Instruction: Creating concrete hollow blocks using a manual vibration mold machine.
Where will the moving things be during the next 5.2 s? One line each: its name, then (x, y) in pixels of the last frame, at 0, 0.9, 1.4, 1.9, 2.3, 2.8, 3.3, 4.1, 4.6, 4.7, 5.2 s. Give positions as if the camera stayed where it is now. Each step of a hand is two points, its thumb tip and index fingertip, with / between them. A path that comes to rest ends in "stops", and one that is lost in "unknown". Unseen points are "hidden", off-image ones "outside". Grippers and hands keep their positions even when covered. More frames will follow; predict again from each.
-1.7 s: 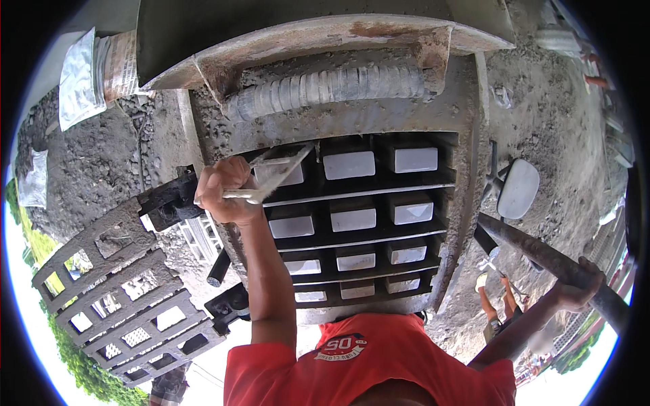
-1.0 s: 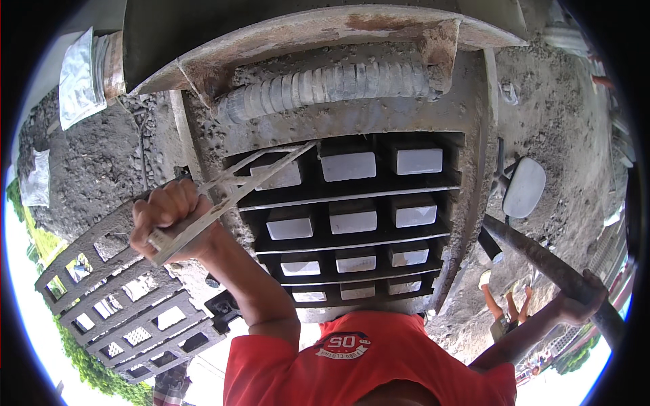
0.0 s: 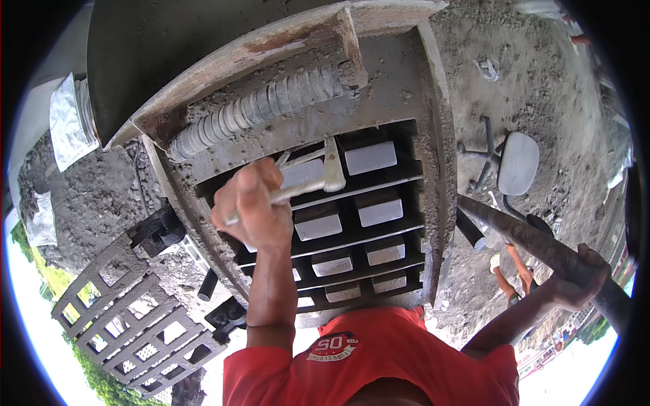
metal frame scraper tool: (305, 171) (345, 164) (343, 160) (164, 264) (189, 282) (213, 246) (240, 246) (289, 223) (291, 241) (271, 221) (207, 314)
long steel lever pipe: (543, 249) (546, 247) (545, 245) (546, 238) (552, 239) (555, 243) (552, 240) (547, 242) (546, 248) (541, 241) (541, 232)
left hand: (239, 168)/(269, 201) (303, 134)/(307, 177) (310, 150)/(310, 177) (106, 324)/(122, 324) (139, 315)/(151, 317) (176, 254)/(184, 261) (199, 255)/(211, 260) (246, 225)/(249, 240) (255, 239)/(262, 258) (234, 216)/(241, 238) (115, 391)/(139, 396)
right hand: (599, 275)/(594, 253) (597, 259)/(592, 242) (599, 257)/(593, 244) (607, 250)/(603, 234) (607, 244)/(601, 230) (608, 250)/(604, 234) (606, 252)/(603, 233) (603, 256)/(600, 239) (602, 267)/(600, 243) (602, 261)/(600, 239) (605, 255)/(606, 232)

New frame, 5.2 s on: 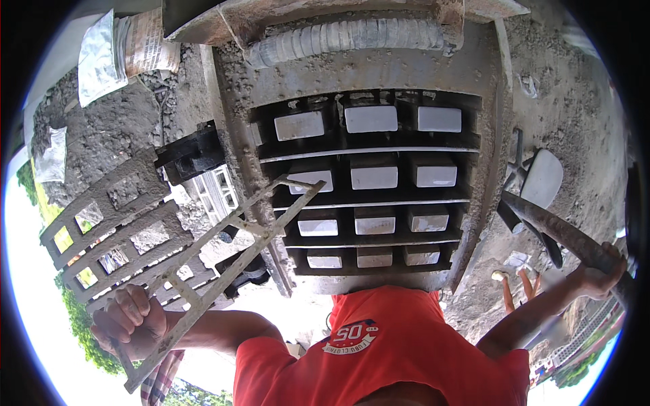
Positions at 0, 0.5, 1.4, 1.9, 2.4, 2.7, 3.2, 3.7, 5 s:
metal frame scraper tool: (234, 249) (275, 199) (300, 210) (325, 195) (369, 187) (417, 194) (482, 203) (471, 197) (463, 192)
long steel lever pipe: (567, 235) (566, 231) (569, 231) (572, 234) (575, 238) (577, 242) (587, 251) stops
left hand: (93, 330)/(123, 340) (223, 214)/(227, 205) (233, 221)/(243, 225) (265, 195)/(276, 206) (342, 167)/(345, 184) (379, 160)/(368, 203) (468, 179)/(446, 208) (479, 225)/(451, 241) (458, 164)/(447, 186)
right hand: (617, 269)/(620, 250) (611, 243)/(611, 242) (619, 255)/(622, 238) (622, 251)/(616, 235) (623, 257)/(618, 239) (621, 259)/(617, 243) (589, 311)/(600, 318) (509, 217)/(495, 221) (473, 163)/(472, 184)

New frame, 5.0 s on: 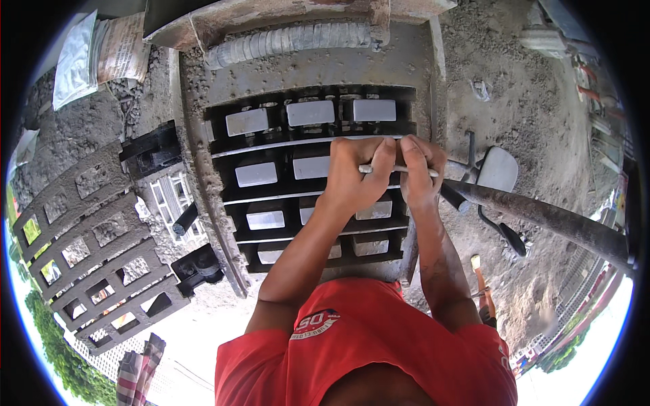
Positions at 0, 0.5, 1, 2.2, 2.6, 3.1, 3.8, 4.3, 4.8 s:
metal frame scraper tool: (398, 168) (259, 274) (353, 217) (327, 200) (327, 214) (375, 212) (269, 208) (236, 216) (251, 223)
left hand: (390, 141)/(382, 164) (180, 382)/(198, 368) (351, 199)/(346, 204) (292, 219)/(271, 211) (311, 208)/(294, 198) (355, 204)/(343, 203) (216, 230)/(200, 217) (162, 249)/(178, 233) (202, 229)/(200, 222)
right hand: (405, 140)/(408, 162) (217, 402)/(229, 376) (366, 212)/(378, 219) (284, 232)/(311, 240) (312, 210)/(331, 218) (360, 218)/(372, 221) (223, 232)/(245, 236) (184, 269)/(210, 263) (204, 240)/(227, 239)

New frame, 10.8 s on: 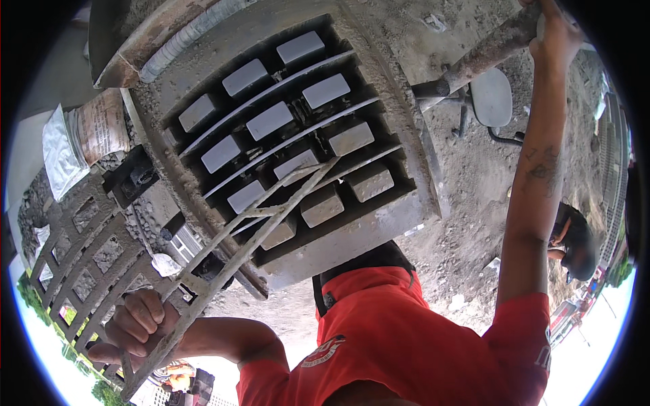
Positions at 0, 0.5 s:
metal frame scraper tool: (239, 239) (387, 164)
left hand: (99, 356)/(143, 355) (367, 159)/(357, 191)

